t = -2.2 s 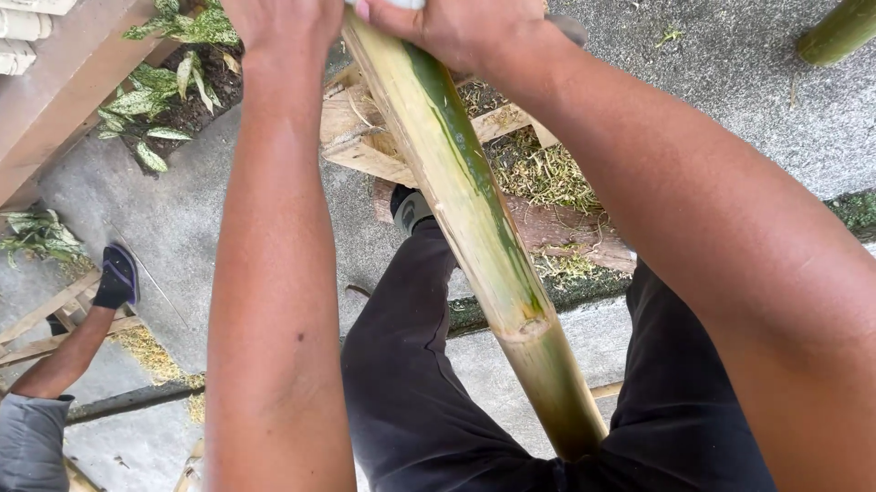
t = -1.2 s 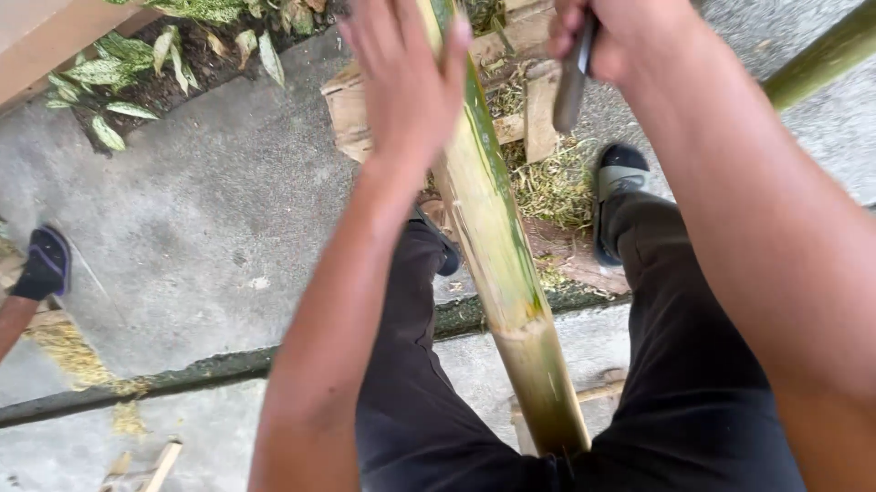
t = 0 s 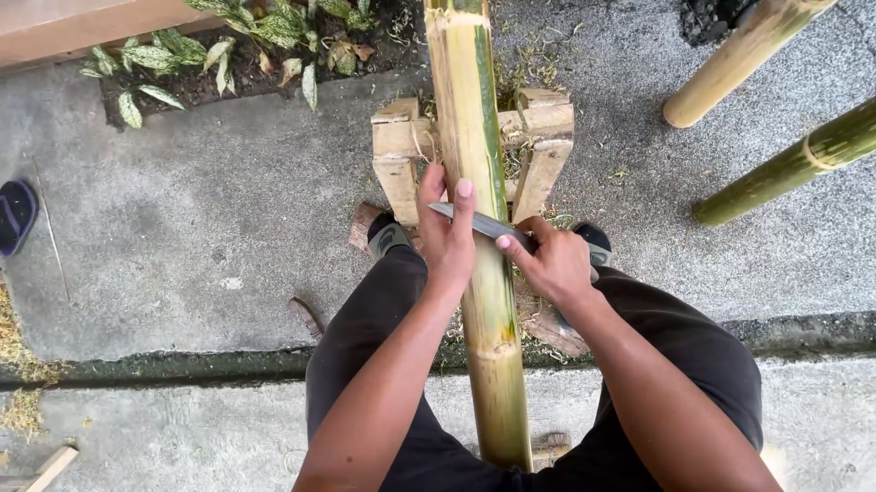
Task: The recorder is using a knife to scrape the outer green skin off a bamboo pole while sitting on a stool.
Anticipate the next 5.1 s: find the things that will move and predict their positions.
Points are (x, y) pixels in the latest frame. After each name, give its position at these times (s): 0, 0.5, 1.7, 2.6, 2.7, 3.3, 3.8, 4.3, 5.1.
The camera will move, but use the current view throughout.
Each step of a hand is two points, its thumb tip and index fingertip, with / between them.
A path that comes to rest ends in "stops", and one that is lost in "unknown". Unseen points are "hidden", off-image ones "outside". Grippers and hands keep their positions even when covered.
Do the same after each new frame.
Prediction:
straight knife with dark handle: (504, 232) (500, 221) (491, 206) (491, 196) (495, 204) (500, 215) (498, 165) (495, 160) (499, 169)
left hand: (466, 187)/(450, 165) (464, 164)/(442, 155) (453, 148)/(434, 140) (445, 146)/(437, 141) (450, 158)/(438, 150) (460, 174)/(446, 162) (460, 129)/(442, 126) (465, 126)/(442, 123) (476, 143)/(445, 131)
right hand: (496, 242)/(520, 234) (488, 230)/(524, 236) (483, 221)/(524, 231) (480, 211)/(524, 220) (484, 217)/(529, 226) (491, 228)/(536, 236) (488, 178)/(536, 185) (488, 174)/(535, 187) (493, 180)/(534, 194)

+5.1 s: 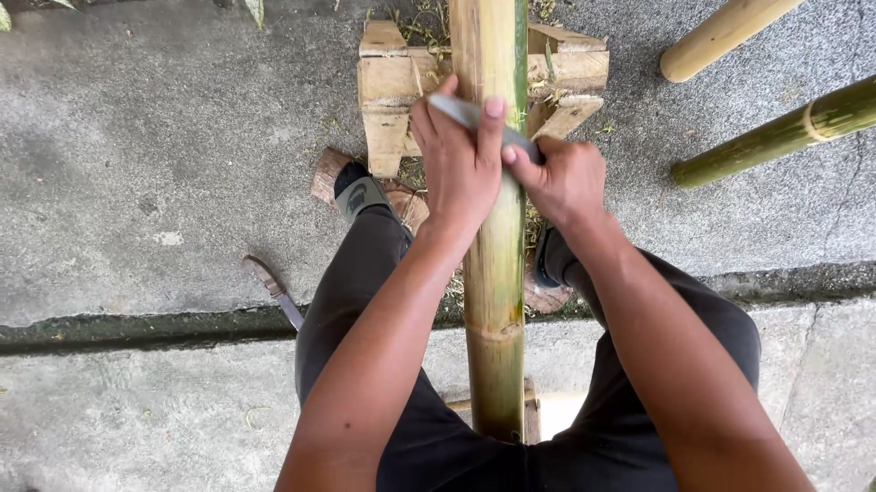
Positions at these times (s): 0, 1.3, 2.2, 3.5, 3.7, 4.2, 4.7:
partly scraped bamboo pole: (495, 191) (495, 191) (495, 191) (483, 179) (483, 186) stops
straight knife with dark handle: (509, 138) (517, 134) (506, 99) (654, 189) (650, 191) (625, 135) (508, 186)
left hand: (497, 108)/(447, 83) (497, 108)/(442, 63) (494, 90)/(444, 54) (580, 222)/(543, 236) (517, 123)/(506, 148) (408, 98)/(435, 108) (399, 149)/(461, 164)
right hand: (500, 151)/(537, 168) (523, 150)/(542, 173) (502, 109)/(525, 128) (644, 175)/(611, 168) (653, 156)/(610, 155) (595, 154)/(587, 138) (482, 215)/(566, 208)

